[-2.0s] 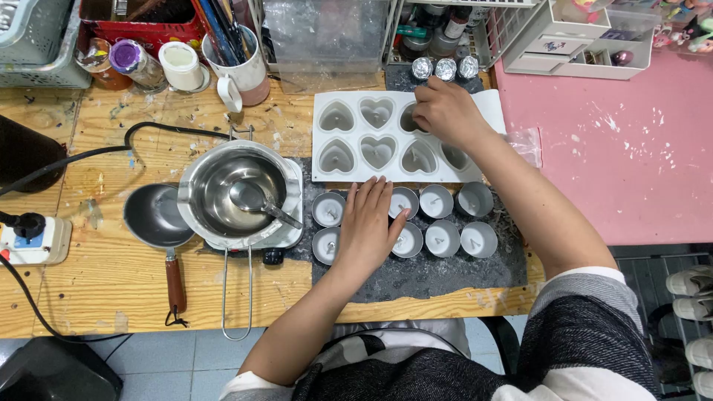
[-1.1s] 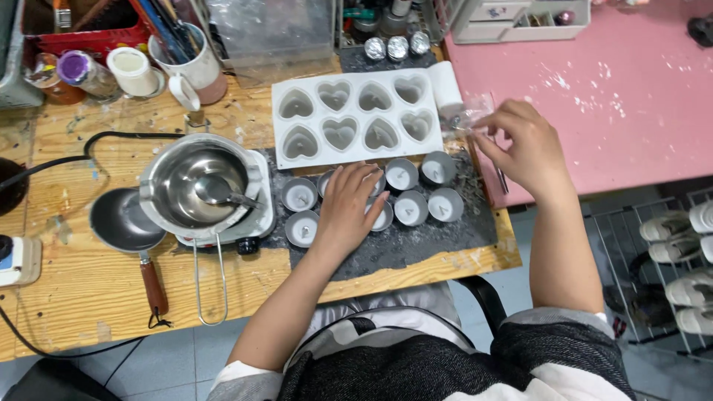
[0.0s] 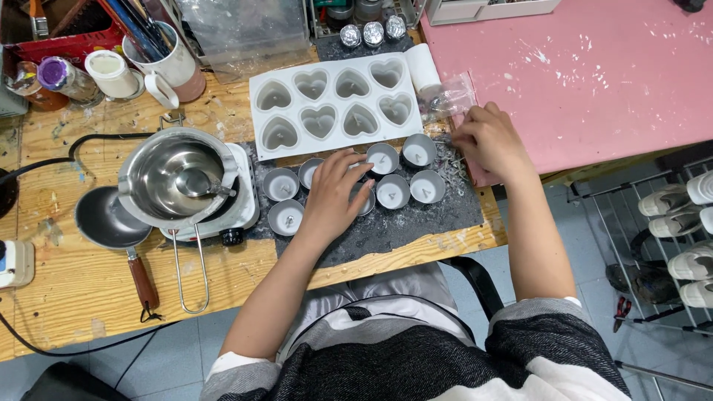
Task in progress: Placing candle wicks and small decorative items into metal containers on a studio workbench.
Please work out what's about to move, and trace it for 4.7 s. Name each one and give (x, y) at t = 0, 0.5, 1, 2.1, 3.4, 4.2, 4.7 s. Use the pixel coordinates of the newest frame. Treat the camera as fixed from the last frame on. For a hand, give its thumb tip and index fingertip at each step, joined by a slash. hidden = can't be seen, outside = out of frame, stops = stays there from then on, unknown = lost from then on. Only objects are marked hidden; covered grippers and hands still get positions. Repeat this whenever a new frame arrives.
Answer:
left hand: (372, 186)/(369, 166) (372, 188)/(370, 167) (372, 189)/(371, 168) (373, 190)/(373, 181) stops
right hand: (457, 148)/(455, 138) (459, 159)/(453, 152) (449, 150)/(447, 139) (381, 193)/(379, 182) (377, 188)/(377, 178) stops

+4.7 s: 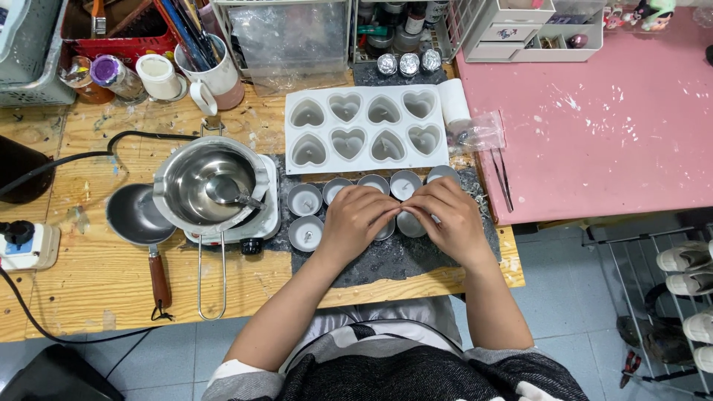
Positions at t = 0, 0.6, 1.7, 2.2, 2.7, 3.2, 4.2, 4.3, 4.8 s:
short candle wick with metal tab: (401, 206) (402, 205) (409, 192) (425, 97) (415, 99) stops
left hand: (397, 213)/(395, 205) (400, 214)/(395, 204) (400, 213)/(395, 189) (380, 193)/(366, 166) stops
right hand: (406, 209)/(410, 200) (409, 208)/(410, 199) (417, 195)/(420, 187) (431, 96)/(436, 90) (421, 101)/(421, 95) stops

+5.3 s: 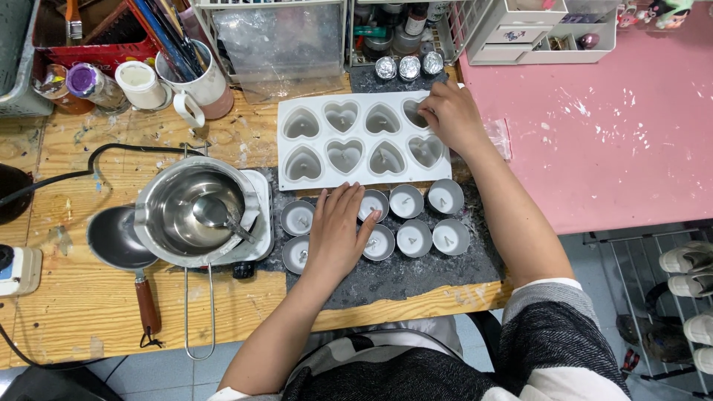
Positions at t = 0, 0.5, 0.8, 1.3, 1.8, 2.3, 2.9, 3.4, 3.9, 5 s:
right hand: (423, 114)/(425, 111) (422, 115)/(425, 111) (430, 102)/(433, 95) (396, 128)/(391, 120) (389, 125)/(386, 120) (388, 123)/(382, 116) (353, 128)/(351, 119) (347, 115)/(345, 113) (351, 107)/(352, 103) (382, 135)/(386, 128)

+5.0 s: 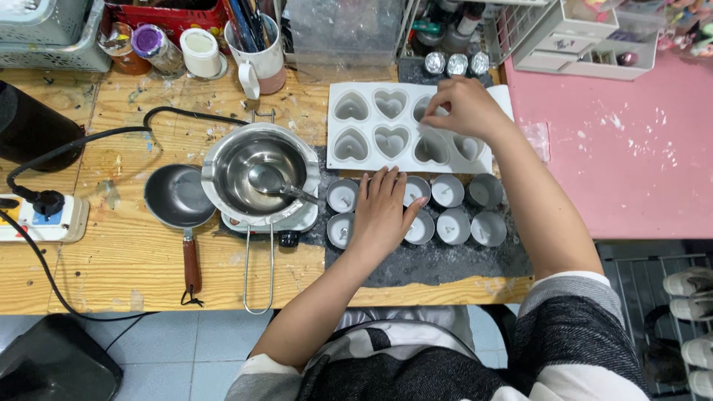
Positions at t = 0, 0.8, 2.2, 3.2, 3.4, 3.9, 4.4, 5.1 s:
right hand: (426, 125)/(430, 118) (436, 147)/(427, 142) (422, 149)/(428, 144) (421, 148)/(427, 145) (420, 149)/(426, 147) (421, 148)/(424, 142) (421, 151)/(429, 144) (433, 150)/(435, 146)

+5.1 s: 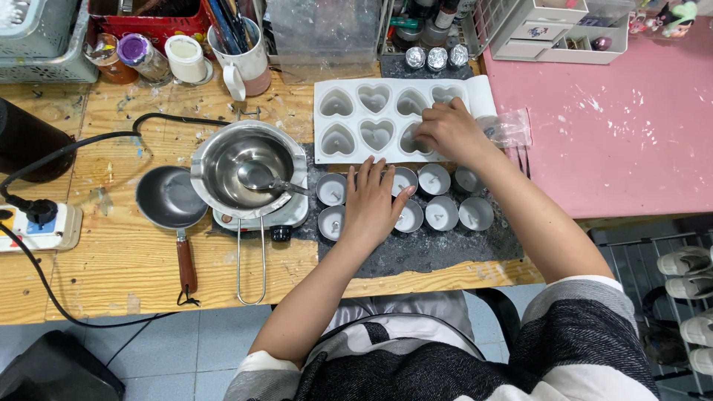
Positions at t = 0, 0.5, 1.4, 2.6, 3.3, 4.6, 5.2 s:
clear zip bag of wick tabs: (507, 129) (507, 129) (507, 129) (501, 132) (485, 146) (441, 169) (468, 159)
left hand: (412, 191)/(391, 167) (411, 190)/(389, 166) (412, 189)/(391, 166) (418, 197)/(410, 172) (482, 193)/(480, 161) (454, 196)/(428, 197) (438, 173)/(418, 142)
right hand: (421, 141)/(422, 137) (423, 136)/(421, 129) (422, 144)/(421, 136) (513, 138)/(525, 135) (496, 166)/(504, 175) (448, 200)/(441, 193) (498, 160)/(518, 154)

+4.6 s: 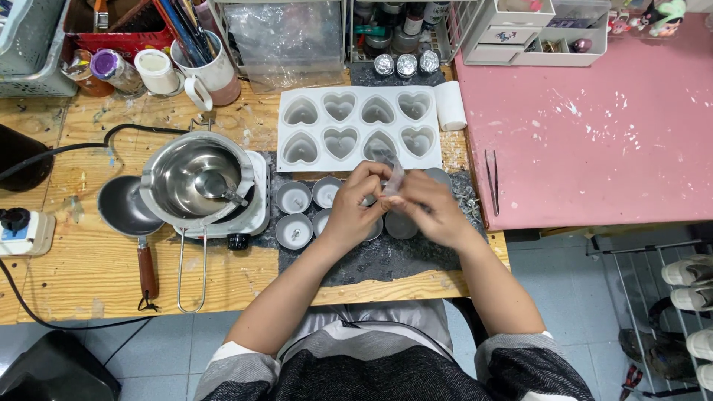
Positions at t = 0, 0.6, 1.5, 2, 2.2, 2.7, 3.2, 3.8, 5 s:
clear zip bag of wick tabs: (387, 173) (415, 162) (400, 173) (360, 139) (361, 138) (365, 141) (369, 143) (393, 159) (368, 136)
small metal wick tab: hidden hidden hidden (444, 153) (439, 166) (426, 175) (423, 174) hidden hidden
left hand: (400, 200)/(374, 201) (382, 177)/(370, 146) (386, 176)/(382, 160) (341, 149)/(348, 141) (339, 149)/(346, 141) (346, 150)/(352, 145) (349, 151)/(354, 144) (376, 164)/(375, 152) (349, 143)/(353, 137)
right hand: (394, 204)/(387, 197) (443, 162)/(463, 155) (402, 184)/(404, 165) (446, 158)/(451, 144) (440, 170)/(441, 160) (431, 179)/(429, 175) (432, 176)/(426, 170) (426, 167)/(425, 155) (407, 173)/(411, 169)

